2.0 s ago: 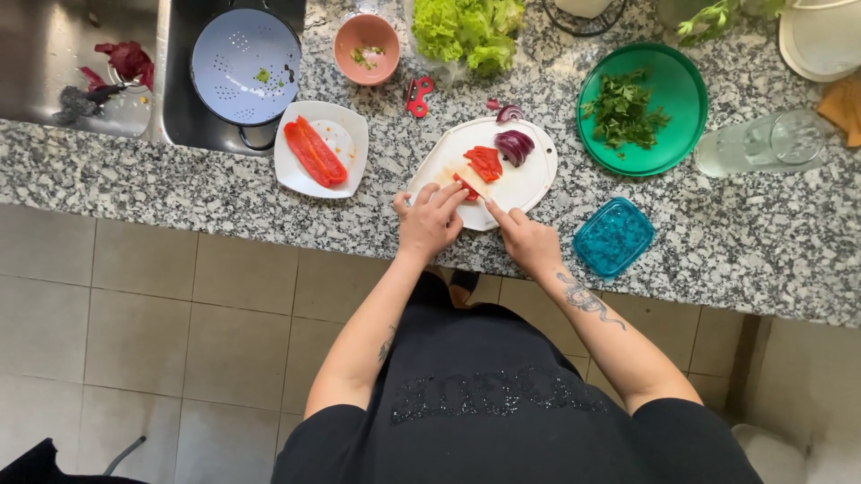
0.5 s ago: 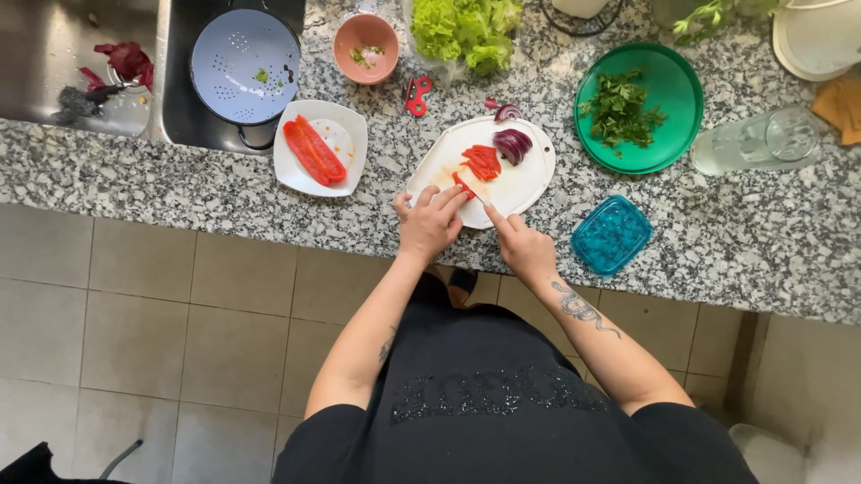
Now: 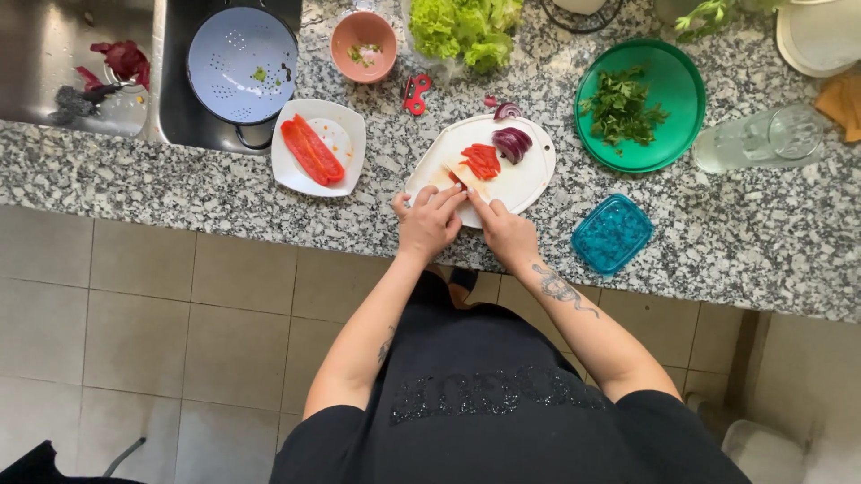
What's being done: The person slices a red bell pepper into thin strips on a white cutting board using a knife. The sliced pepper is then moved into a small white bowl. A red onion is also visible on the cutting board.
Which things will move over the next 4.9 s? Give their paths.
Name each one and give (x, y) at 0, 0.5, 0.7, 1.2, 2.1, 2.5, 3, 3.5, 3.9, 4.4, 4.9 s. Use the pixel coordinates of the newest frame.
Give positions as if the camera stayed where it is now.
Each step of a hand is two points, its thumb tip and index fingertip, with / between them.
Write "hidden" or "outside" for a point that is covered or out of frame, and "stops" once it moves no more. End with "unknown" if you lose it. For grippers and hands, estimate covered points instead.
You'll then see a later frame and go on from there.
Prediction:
small kitchen knife: (470, 190) (465, 186) (479, 197) (482, 204) (483, 204) (472, 198) (484, 209) (480, 177) (481, 206) (463, 186) (479, 200)
right hand: (486, 214)/(467, 192) (485, 210)/(464, 187) (502, 222)/(480, 201) (505, 231)/(485, 208) (505, 230)/(484, 207) (493, 221)/(472, 198) (507, 235)/(486, 213) (500, 206)/(479, 181) (502, 233)/(481, 210) (483, 211)/(463, 188) (502, 225)/(483, 205)

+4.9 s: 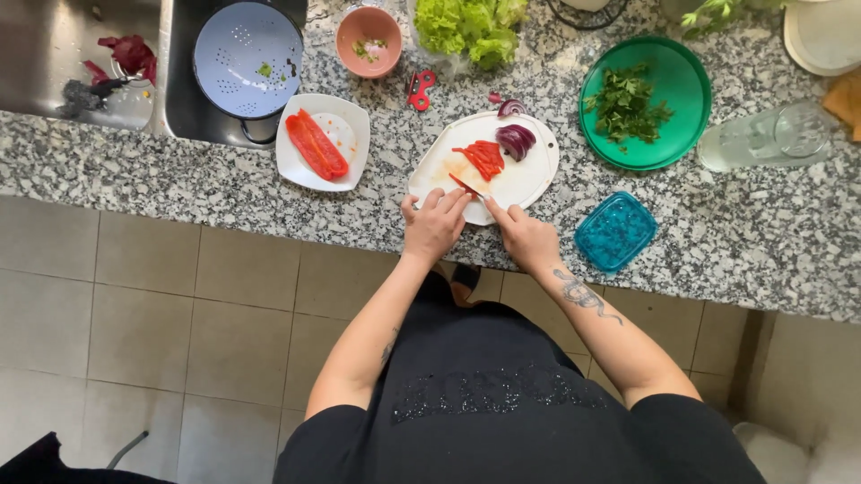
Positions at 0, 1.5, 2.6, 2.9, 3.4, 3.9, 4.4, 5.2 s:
small kitchen knife: (482, 196) (476, 197) (490, 185) (485, 197) (486, 205) (483, 205) (476, 197) (519, 174)
small red pepper piece: (465, 190) (465, 190) (468, 193) (467, 193) (468, 193) (466, 192) (465, 188) (471, 163)
left hand: (456, 210)/(468, 198) (459, 211)/(469, 199) (458, 212)/(470, 198) (458, 211)/(470, 198) (458, 212)/(470, 199) (458, 213)/(468, 200) (456, 215)/(468, 200) (468, 181)/(476, 149)
right hand: (505, 221)/(486, 200) (504, 225)/(482, 202) (510, 210)/(490, 188) (506, 225)/(486, 200) (505, 232)/(486, 210) (501, 230)/(483, 208) (495, 222)/(477, 199) (532, 191)/(526, 184)

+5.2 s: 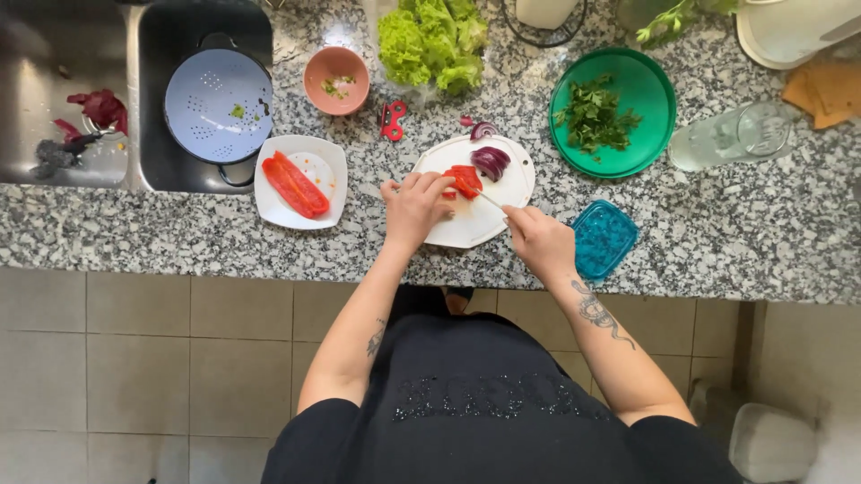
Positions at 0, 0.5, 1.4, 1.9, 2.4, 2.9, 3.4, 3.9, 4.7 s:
small kitchen knife: (495, 203) (482, 205) (476, 219) (345, 220) (313, 212) (280, 172) (271, 161) (291, 179) (403, 226)
large red pepper slab: (296, 184) (296, 184) (296, 184) (296, 184) (309, 160) (312, 157) (314, 154) (322, 161) (286, 171)
square white bowl: (301, 181) (301, 181) (301, 181) (301, 181) (311, 167) stops
left hand: (447, 211)/(451, 180) (446, 213)/(450, 174) (389, 227)/(384, 210) (249, 200)/(240, 190) (281, 190)/(264, 153) (276, 175)/(258, 153) (275, 174)/(265, 155) (283, 177)/(273, 166) (314, 153)/(308, 143)
right hand: (509, 218)/(503, 212) (493, 219)/(487, 210) (489, 234)/(482, 225) (362, 236)/(350, 222) (340, 233)/(324, 219) (299, 203)/(282, 170) (293, 195)/(272, 163) (313, 211)/(292, 179) (416, 257)/(408, 233)

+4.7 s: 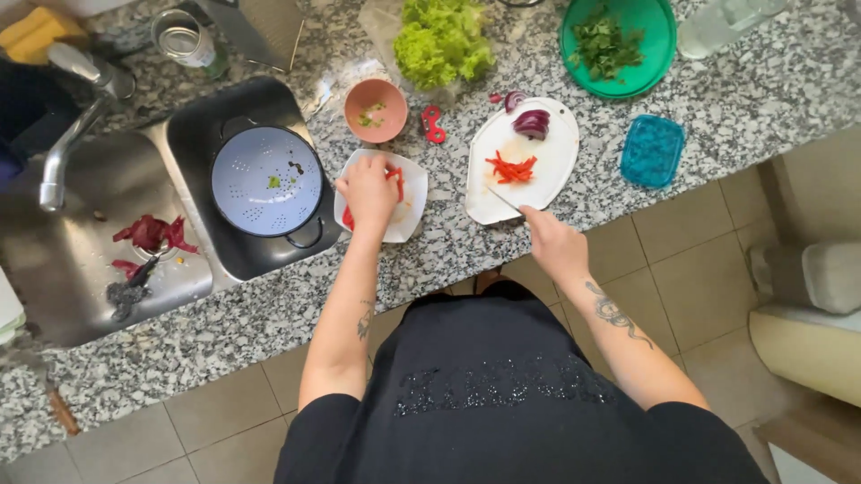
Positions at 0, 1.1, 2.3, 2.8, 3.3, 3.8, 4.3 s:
small kitchen knife: (511, 204) (567, 176) (537, 180) (550, 176) (546, 182) (555, 186) (546, 167)
red pepper section: (393, 181) (521, 179) stops
left hand: (393, 180)/(387, 172) (534, 191)/(532, 177) (530, 193)/(525, 180) stops
right hand: (535, 226)/(519, 208) (594, 191)/(579, 178) (566, 197)/(539, 179) (579, 194)/(555, 178) (573, 199)/(549, 183) (588, 204)/(561, 189) (574, 185)/(550, 168)

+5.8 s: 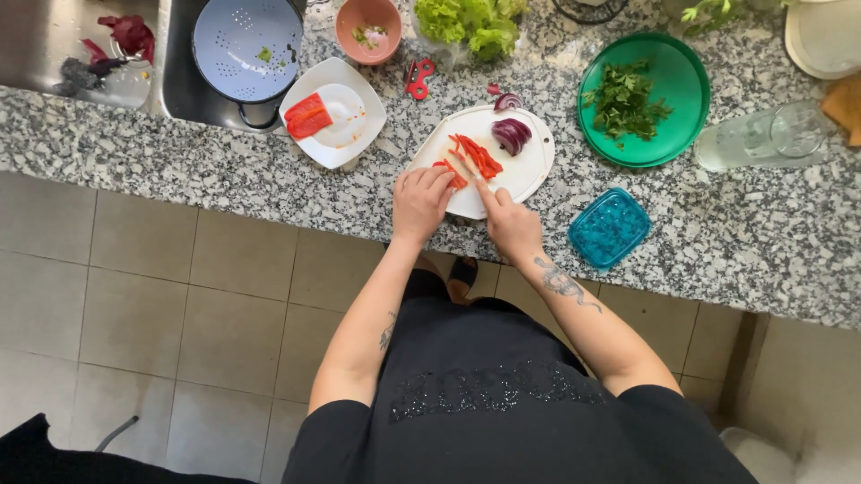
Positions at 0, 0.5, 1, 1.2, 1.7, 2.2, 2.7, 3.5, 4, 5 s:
small kitchen knife: (475, 173) (466, 184) (481, 199) (466, 186) (467, 185) (460, 179) (470, 190) (454, 179) (477, 201) (525, 188)
left hand: (454, 188)/(454, 175) (456, 188)/(452, 174) (456, 187)/(453, 176) (456, 189)/(453, 176) (455, 188)/(451, 177) (455, 187)/(450, 178) (455, 187)/(450, 178) (450, 189)/(444, 175) (452, 186)/(445, 174) (447, 151)/(463, 132)
right hand: (495, 208)/(476, 179) (486, 213)/(467, 184) (506, 230)/(486, 206) (488, 214)/(469, 186) (487, 215)/(468, 187) (482, 213)/(463, 183) (495, 220)/(472, 193) (473, 210)/(456, 179) (499, 237)/(480, 207) (536, 212)/(530, 197)

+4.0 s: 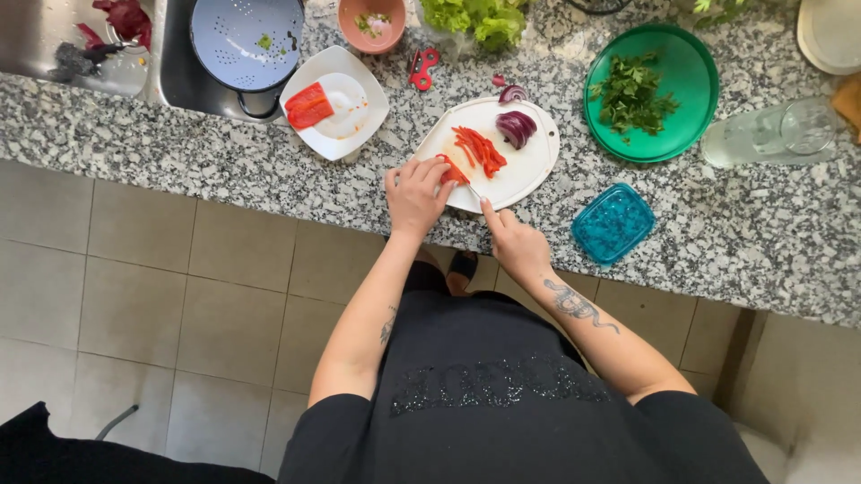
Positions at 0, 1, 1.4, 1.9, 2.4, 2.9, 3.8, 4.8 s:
small kitchen knife: (479, 196) (529, 183) (514, 188) (516, 191) (513, 182) (510, 179) (455, 183) (465, 187)
left hand: (454, 181)/(447, 168) (449, 145)/(466, 126) (472, 170)/(465, 161) (450, 146)/(469, 137) (445, 177)/(440, 166) (452, 176)/(441, 166) (440, 191)/(440, 176) (440, 191)/(438, 178)
right hand: (501, 233)/(482, 203) (539, 208)/(534, 192) (522, 208)/(516, 192) (531, 215)/(522, 201) (522, 197)/(514, 185) (524, 201)/(514, 187) (471, 218)/(455, 184) (485, 218)/(469, 189)

